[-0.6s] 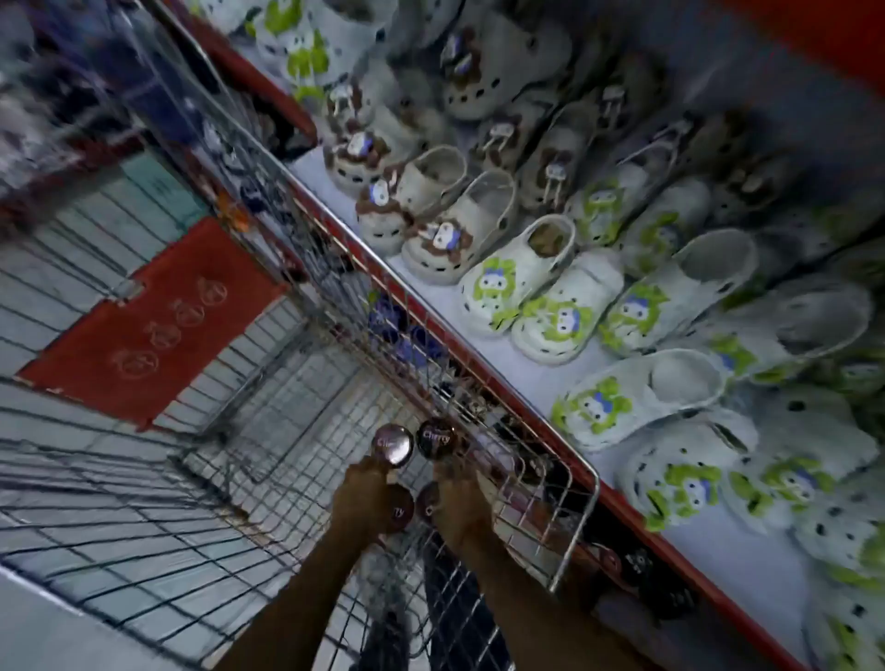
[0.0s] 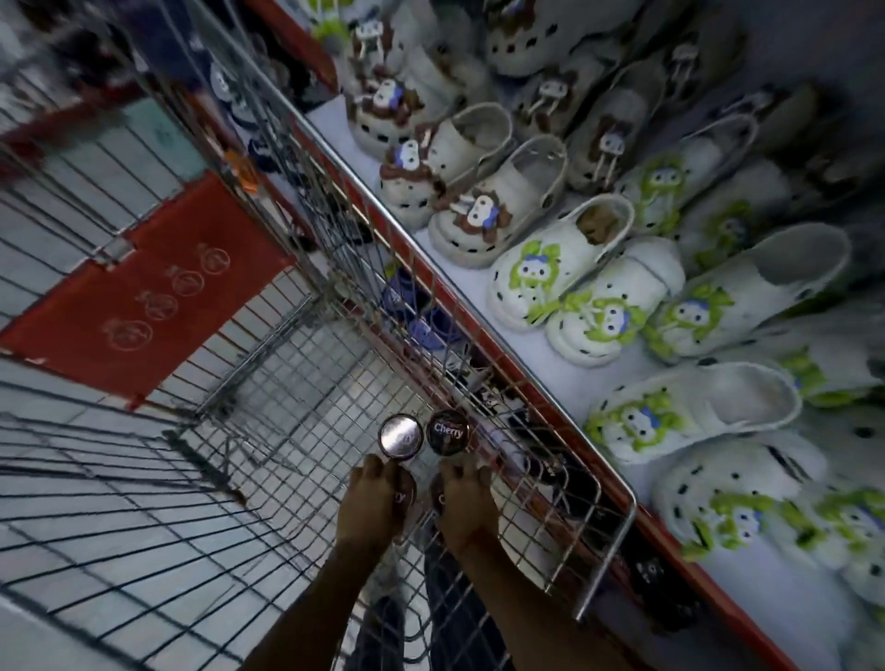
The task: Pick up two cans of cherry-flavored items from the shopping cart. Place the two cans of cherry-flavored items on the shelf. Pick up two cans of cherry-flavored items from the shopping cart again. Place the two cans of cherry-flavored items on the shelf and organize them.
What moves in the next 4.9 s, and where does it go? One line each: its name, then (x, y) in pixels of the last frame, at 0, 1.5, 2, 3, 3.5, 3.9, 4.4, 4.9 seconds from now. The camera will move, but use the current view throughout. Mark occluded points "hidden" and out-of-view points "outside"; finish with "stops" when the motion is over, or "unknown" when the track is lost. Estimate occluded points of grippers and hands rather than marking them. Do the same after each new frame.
round red Cherry polish tin: (396, 490) outside outside hidden hidden outside stops
round black Cherry polish tin: (400, 436) hidden hidden (403, 435) (400, 427) (450, 409) hidden hidden
round black Cherry polish tin: (448, 432) hidden hidden (443, 432) (445, 425) (535, 451) hidden hidden

